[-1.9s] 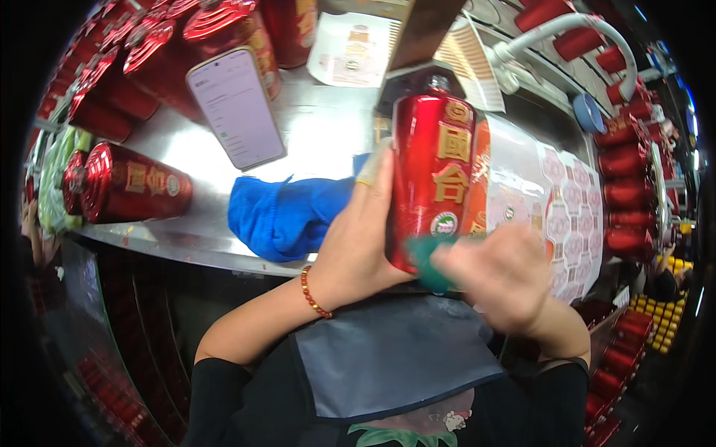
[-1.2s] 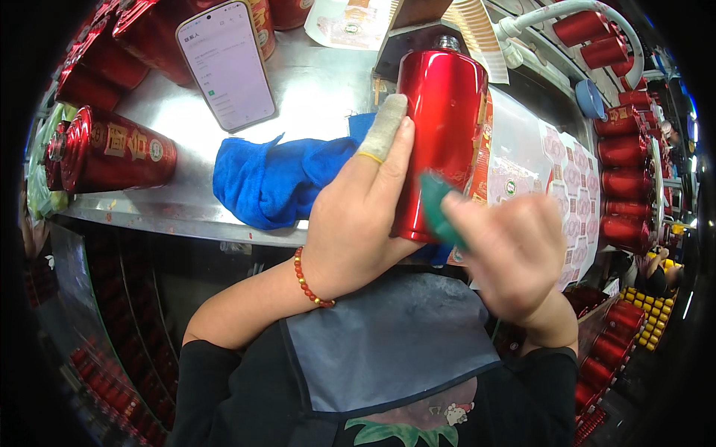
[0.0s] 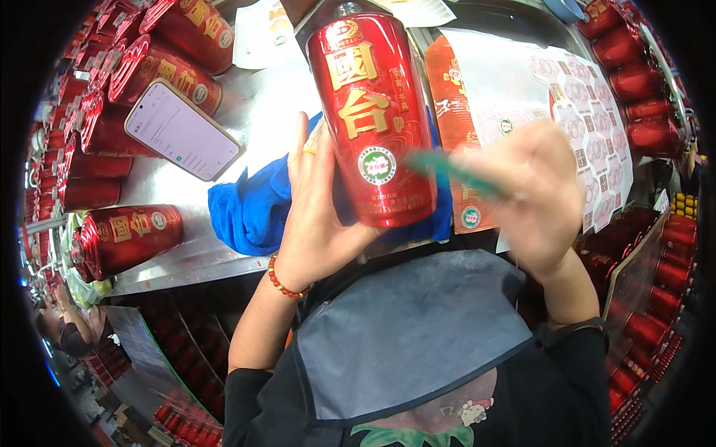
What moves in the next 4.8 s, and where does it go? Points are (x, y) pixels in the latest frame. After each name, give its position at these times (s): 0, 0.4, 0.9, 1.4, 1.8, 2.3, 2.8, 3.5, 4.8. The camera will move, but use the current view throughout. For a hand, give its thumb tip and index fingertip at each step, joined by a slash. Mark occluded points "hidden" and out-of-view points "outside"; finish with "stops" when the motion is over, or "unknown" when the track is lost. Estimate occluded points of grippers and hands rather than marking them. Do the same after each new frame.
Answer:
red liquor bottle: (374, 121) (365, 118) (362, 121) (371, 126) (380, 129) (385, 128) (389, 127) (381, 123) (345, 124)
green squeegee: (453, 173) (426, 217) (441, 166) (433, 129) (429, 131) (421, 72) (427, 12) (481, 45) (614, 223)
left hand: (390, 208)/(340, 112) (386, 212)/(343, 120) (387, 219)/(349, 129) (396, 219)/(350, 117) (401, 221)/(347, 118) (408, 223)/(332, 114) (410, 222)/(334, 116) (415, 225)/(360, 115) (363, 209)/(312, 131)
right hand: (471, 189)/(457, 158) (443, 244)/(436, 217) (455, 162)/(455, 138) (464, 119)/(450, 92) (468, 113)/(444, 85) (457, 97)/(413, 63) (438, 29)/(417, 3) (474, 78)/(466, 55) (611, 191)/(607, 210)

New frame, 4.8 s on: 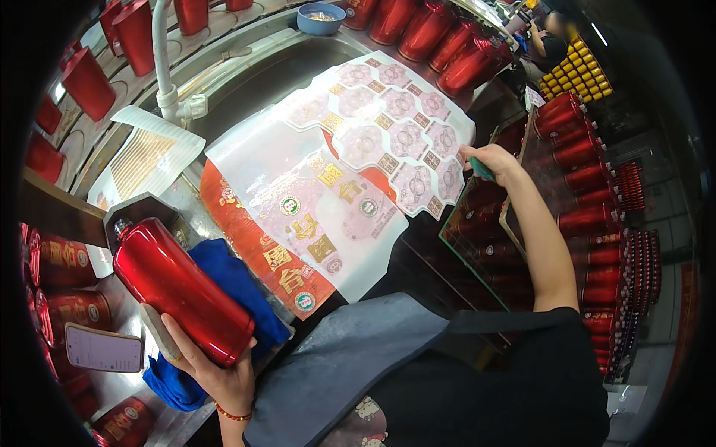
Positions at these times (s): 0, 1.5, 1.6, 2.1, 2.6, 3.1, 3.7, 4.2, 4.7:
red liquor bottle: (181, 291) (186, 287) (185, 288) (186, 283) (191, 279) (190, 283) (187, 285) (185, 286) (193, 279)
green squeegee: (480, 169) (284, 342) (254, 304) (224, 248) (297, 307) (291, 306) (286, 289) (290, 300) (199, 264)
clear decal with gold seal and planet design: (450, 181) (236, 371) (206, 342) (194, 289) (203, 278) (202, 284) (201, 287) (199, 289) (212, 291)
left hand: (238, 336)/(163, 317) (252, 324)/(149, 306) (255, 323)/(149, 304) (215, 301)/(148, 278) (211, 306)/(168, 275) (195, 314)/(173, 277) (171, 315)/(171, 276) (177, 313)/(171, 274) (240, 327)/(174, 287)
right hand: (458, 147)/(467, 163) (236, 336)/(216, 345) (209, 309)/(189, 318) (170, 257)/(140, 236) (231, 311)/(210, 239) (220, 305)/(204, 248) (212, 282)/(207, 253) (218, 301)/(204, 253) (205, 264)/(181, 237)

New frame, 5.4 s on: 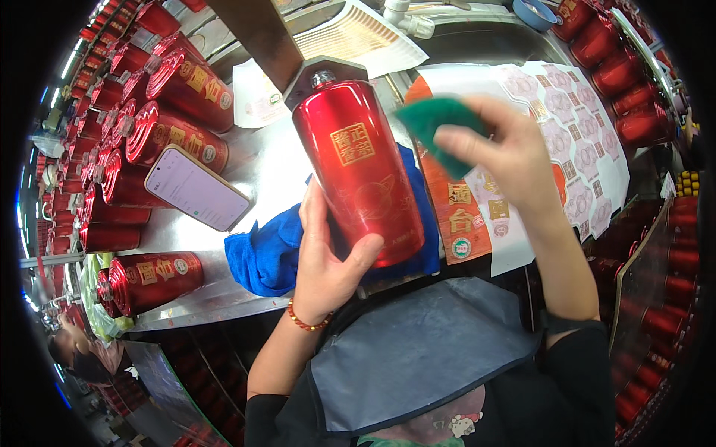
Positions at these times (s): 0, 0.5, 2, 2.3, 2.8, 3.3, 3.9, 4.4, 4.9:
green squeegee: (439, 129) (454, 145) (408, 224) (405, 272) (458, 168) (406, 79) (425, 192) (426, 115) (426, 110)
clear decal with gold seal and planet design: (368, 184) (371, 178) (399, 172) (391, 172) (365, 178) (378, 184) (361, 195) (358, 195) hidden
left hand: (377, 236)/(330, 173) (353, 206)/(347, 161) (406, 236)/(323, 160) (400, 240)/(319, 163) (387, 247)/(312, 170) (394, 246)/(314, 171) (396, 252)/(311, 169) (401, 248)/(349, 181) (408, 255)/(331, 183)
right hand: (432, 155)/(421, 128) (459, 149)/(453, 123) (443, 242)/(394, 238) (438, 268)/(405, 261) (446, 194)/(444, 167) (399, 145)/(379, 120) (448, 164)/(443, 147) (394, 75)/(403, 89) (403, 75)/(400, 53)

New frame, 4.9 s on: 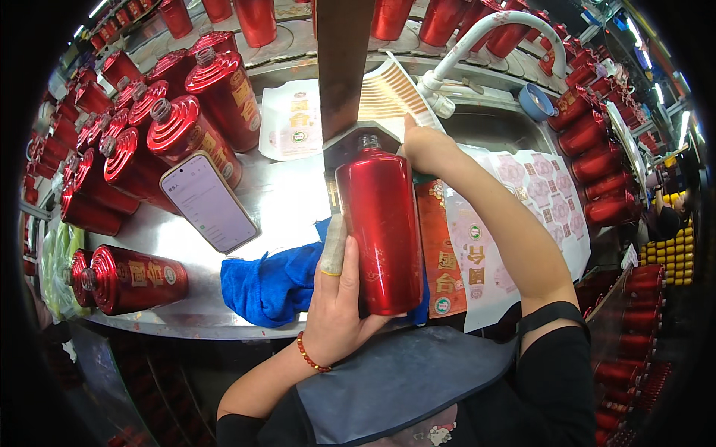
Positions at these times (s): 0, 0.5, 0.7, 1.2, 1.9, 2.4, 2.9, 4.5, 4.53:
green squeegee: (426, 181) (425, 175) (429, 177) (438, 181) (439, 170) (443, 169) (473, 181) (489, 360) (488, 360)
thin gold decal strip: hidden hidden hidden hidden (415, 116) (410, 136) (446, 137) (447, 337) (447, 335)
right hand: (412, 143)/(413, 121) (424, 140)/(421, 114) (426, 141)/(423, 112) (437, 141)/(432, 120) (420, 137)/(415, 124) (422, 142)/(422, 139) (464, 134)/(472, 128) (438, 356)/(414, 334) (437, 358)/(412, 336)

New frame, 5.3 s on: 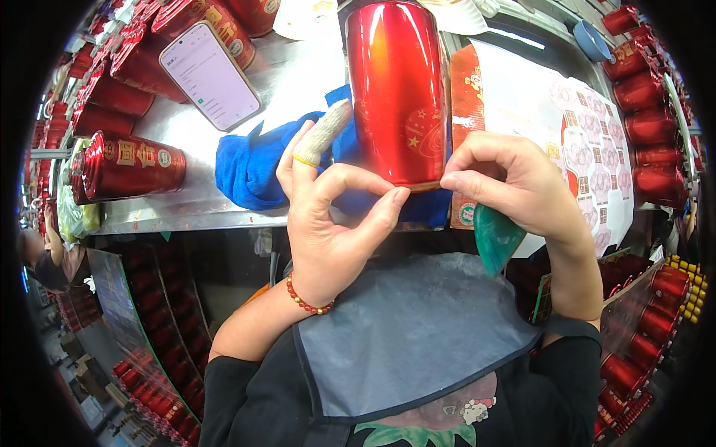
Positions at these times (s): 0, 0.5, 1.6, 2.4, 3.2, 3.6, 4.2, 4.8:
green squeegee: (496, 236) (490, 234) (491, 229) (504, 232) (494, 227) (519, 240) (495, 230) (496, 231)
thin gold decal strip: (421, 187) (415, 187) (426, 189) (414, 192) (443, 187) (425, 191) (405, 194) (415, 193)
left hand: (396, 199)/(385, 191) (389, 195)/(373, 193) (369, 227)/(391, 212) (386, 182)/(358, 104) (398, 230)/(428, 213) (394, 184)/(384, 107) (365, 201)/(352, 143) (387, 186)/(403, 124)
right hand: (447, 183)/(452, 186) (444, 185)/(457, 186) (445, 184)/(463, 193) (454, 187)/(468, 192) (447, 191)/(460, 192) (473, 196)/(486, 197) (448, 188)/(461, 192) (448, 188)/(458, 192)

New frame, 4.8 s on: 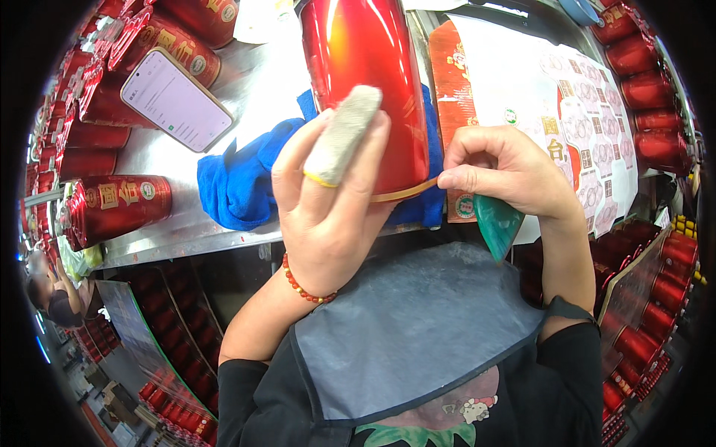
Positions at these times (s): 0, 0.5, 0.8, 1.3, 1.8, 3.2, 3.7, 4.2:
red liquor bottle: (367, 87) (370, 95) (371, 93) (369, 97) (361, 102) (354, 98) (359, 90) (354, 94)
green squeegee: (497, 223) (509, 241) (511, 240) (493, 234) (484, 217) (468, 230) (480, 99) (415, 98)
clear decal with gold seal and planet design: hidden (399, 98) (399, 97) (390, 100) (338, 107) (322, 105) (325, 105) hidden
thin gold decal strip: (405, 193) (395, 195) (398, 195) (394, 197) (386, 198) (350, 201) (390, 192) (407, 181)
left hand: (375, 187)/(381, 122) (368, 191)/(329, 121) (364, 189)/(330, 122) (390, 210)/(345, 133) (365, 208)/(312, 118) (380, 194)/(310, 109) (348, 237)/(360, 220) (360, 220)/(391, 218)
right hand: (441, 183)/(452, 184) (449, 198)/(459, 199) (453, 190)/(462, 195) (434, 188)/(442, 192) (421, 170)/(406, 115) (402, 191)/(398, 135) (411, 51)/(398, 45) (325, 64)/(365, 38)

